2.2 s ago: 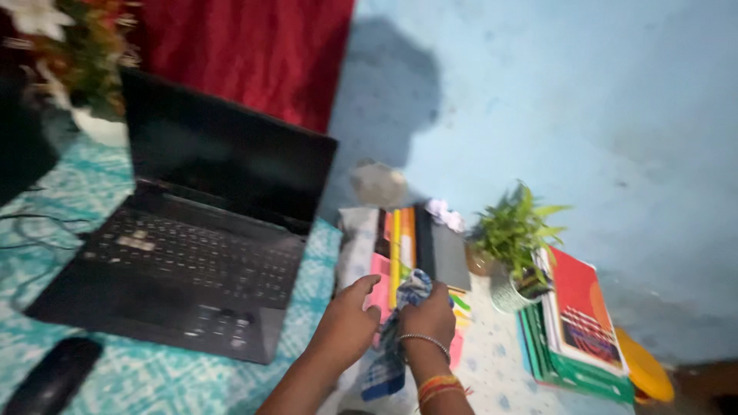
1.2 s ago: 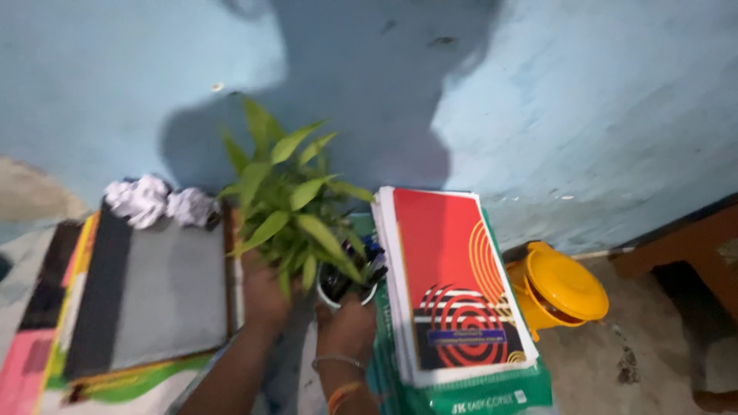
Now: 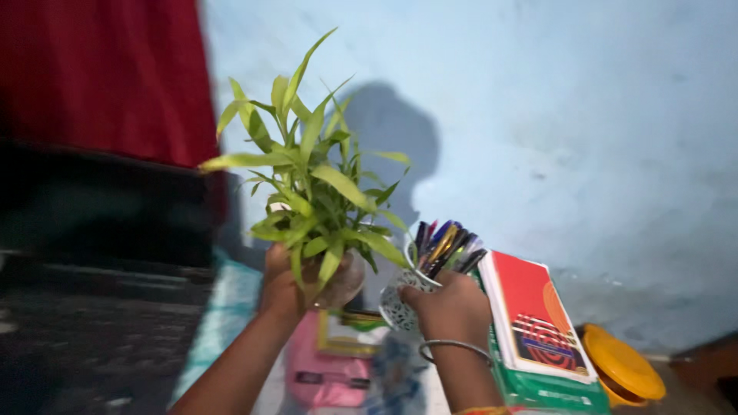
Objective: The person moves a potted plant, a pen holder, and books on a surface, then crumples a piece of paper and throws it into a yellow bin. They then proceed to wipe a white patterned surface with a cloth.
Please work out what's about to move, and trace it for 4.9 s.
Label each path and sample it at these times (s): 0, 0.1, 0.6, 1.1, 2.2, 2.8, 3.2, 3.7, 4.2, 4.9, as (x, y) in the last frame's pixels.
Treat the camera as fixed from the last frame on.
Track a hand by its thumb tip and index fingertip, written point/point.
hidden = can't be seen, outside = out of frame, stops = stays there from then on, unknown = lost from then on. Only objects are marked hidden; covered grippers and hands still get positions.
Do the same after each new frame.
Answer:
potted bamboo plant: (317, 213) (255, 205) outside outside outside outside hidden hidden hidden hidden
white pen holder with pens: (427, 277) (374, 283) outside outside outside outside hidden hidden hidden hidden
crumpled white paper: (393, 242) (393, 242) (393, 242) (393, 242) (393, 242) (393, 242) (393, 242) (393, 242) (390, 236) (503, 249)
left hand: (330, 249)/(328, 237) (279, 252)/(273, 240) outside outside outside (90, 188)/(73, 99) (370, 260)/(369, 209) (408, 263)/(403, 215) (385, 261)/(388, 236) (473, 244)/(470, 238)
right hand: (401, 293)/(429, 290) (356, 293)/(385, 292) outside outside outside (65, 182)/(57, 113) (374, 258)/(378, 213) (427, 285)/(437, 250) (390, 265)/(394, 238) (487, 252)/(485, 244)

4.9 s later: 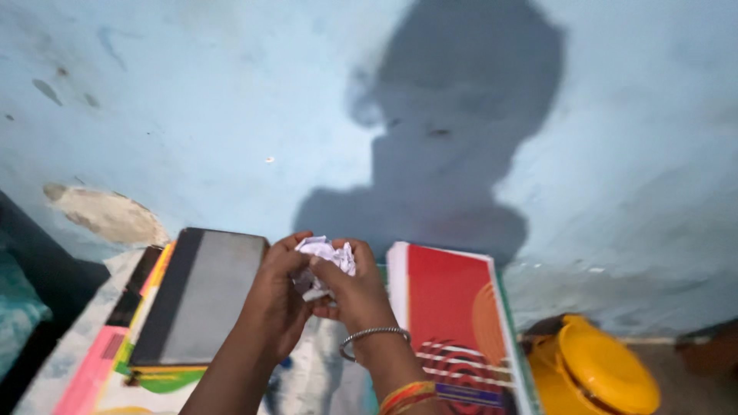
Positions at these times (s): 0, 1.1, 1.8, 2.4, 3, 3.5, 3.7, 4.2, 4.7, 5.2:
crumpled white paper: (325, 263) (600, 370) (588, 411) outside hidden hidden hidden hidden hidden hidden
left hand: (297, 251)/(308, 239) (576, 370)/(538, 354) (555, 408)/(540, 401) outside/(577, 401) (600, 375)/(591, 373) (639, 344)/(624, 302) (644, 343)/(630, 292) (617, 368)/(605, 305) (506, 401)/(500, 328) (341, 393)/(339, 323)
right hand: (319, 264)/(331, 246) (609, 377)/(576, 339) (574, 384)/(569, 389) outside (616, 371)/(608, 356) (627, 343)/(625, 307) (634, 338)/(630, 295) (628, 364)/(618, 307) (514, 393)/(519, 332) (344, 393)/(349, 327)

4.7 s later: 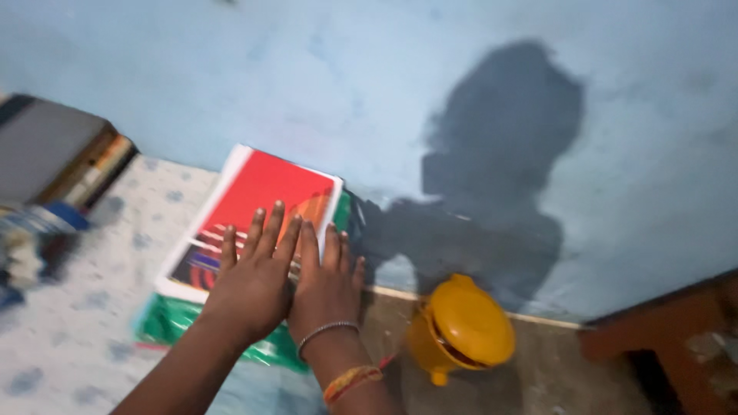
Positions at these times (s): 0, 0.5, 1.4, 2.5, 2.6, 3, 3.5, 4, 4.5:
stack with red notebook and green paper ream: (259, 242) (259, 242) (266, 258) (257, 260) (258, 265) (258, 265) (262, 265) stops
left hand: (281, 290)/(293, 219) (115, 263)/(129, 196) (242, 264)/(194, 255) (221, 254)/(212, 274) (218, 254)/(211, 271) (219, 255)/(205, 275) (229, 255)/(195, 267) (227, 250)/(190, 262) (226, 233)/(222, 250)
right hand: (291, 283)/(309, 224) (119, 264)/(135, 200) (258, 261)/(330, 247) (276, 260)/(346, 266) (275, 257)/(344, 267) (277, 260)/(340, 270) (284, 265)/(321, 262) (295, 262)/(315, 278) (312, 254)/(322, 275)

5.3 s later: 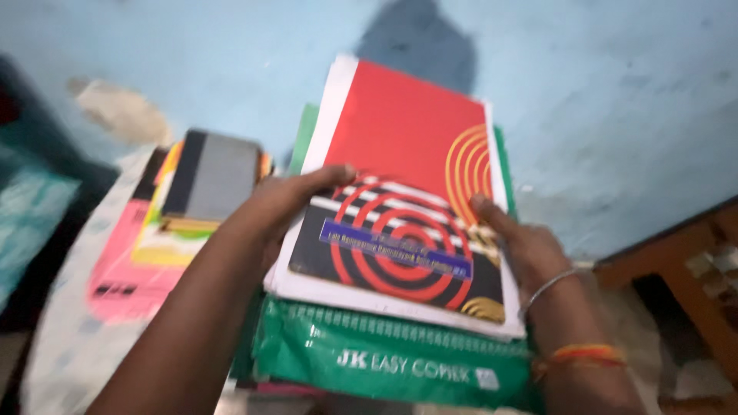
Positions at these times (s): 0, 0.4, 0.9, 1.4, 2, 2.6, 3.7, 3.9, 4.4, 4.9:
stack with red notebook and green paper ream: (398, 231) (346, 252) outside hidden hidden hidden hidden hidden hidden hidden
stack with grey diary and pink paper ream: (184, 213) (184, 213) (184, 213) (184, 213) (184, 213) (184, 213) (184, 213) (184, 213) (184, 213) (159, 149)
left hand: (349, 170)/(354, 186) (284, 204)/(296, 213) unknown
right hand: (482, 195)/(475, 223) (432, 219)/(429, 239) outside unknown

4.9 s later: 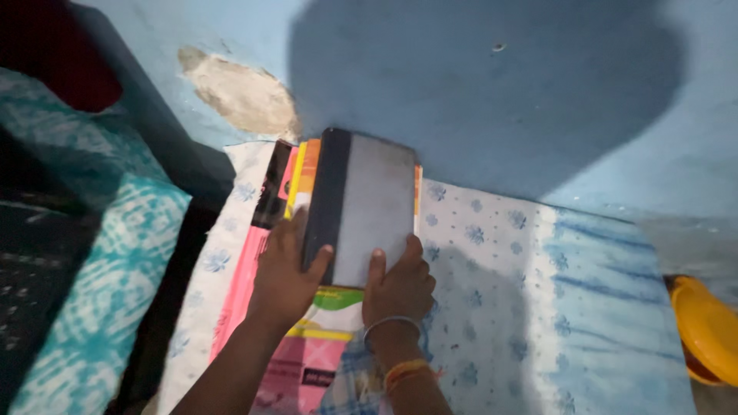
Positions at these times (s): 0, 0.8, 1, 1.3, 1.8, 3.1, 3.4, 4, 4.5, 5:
blue checked cloth: (360, 378) (360, 378) (360, 378) (360, 378) (360, 378) outside (426, 406) (512, 331) stops
stack with grey diary and pink paper ream: (340, 248) (326, 260) (329, 264) (326, 264) (326, 266) (330, 291) (328, 290) (339, 293) (344, 295) (373, 368)
left hand: (328, 250)/(294, 206) (269, 246)/(238, 243) (257, 249)/(218, 251) (259, 224)/(244, 258) (280, 213)/(287, 231) (301, 234)/(309, 248) (299, 232)/(306, 244) (303, 224)/(314, 242) (321, 244)/(317, 249) (358, 313)/(341, 279)
right hand: (374, 256)/(409, 241) (444, 271)/(470, 272) (397, 248)/(405, 263) (396, 237)/(405, 274) (400, 229)/(402, 251) (422, 347)/(436, 351) (475, 348)/(519, 345) (451, 291)/(395, 319) (407, 277)/(398, 300) (470, 368)/(460, 356)

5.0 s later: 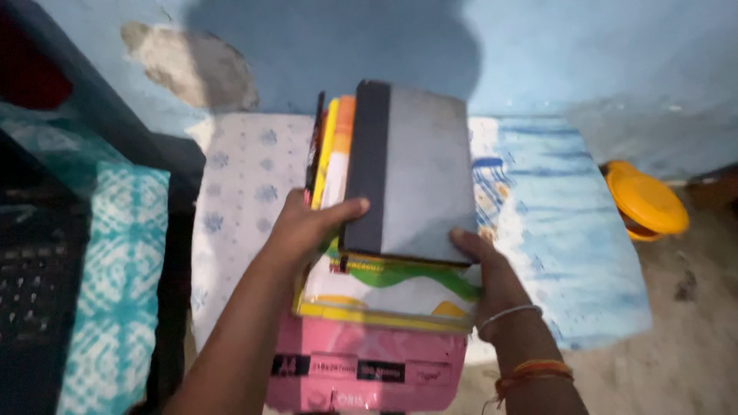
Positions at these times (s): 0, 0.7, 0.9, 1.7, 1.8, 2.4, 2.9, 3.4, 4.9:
stack with grey diary and pink paper ream: (386, 242) outside outside outside hidden hidden hidden hidden hidden
left hand: (365, 204)/(341, 193) outside/(374, 386) outside unknown
right hand: (458, 233)/(448, 236) outside outside outside unknown

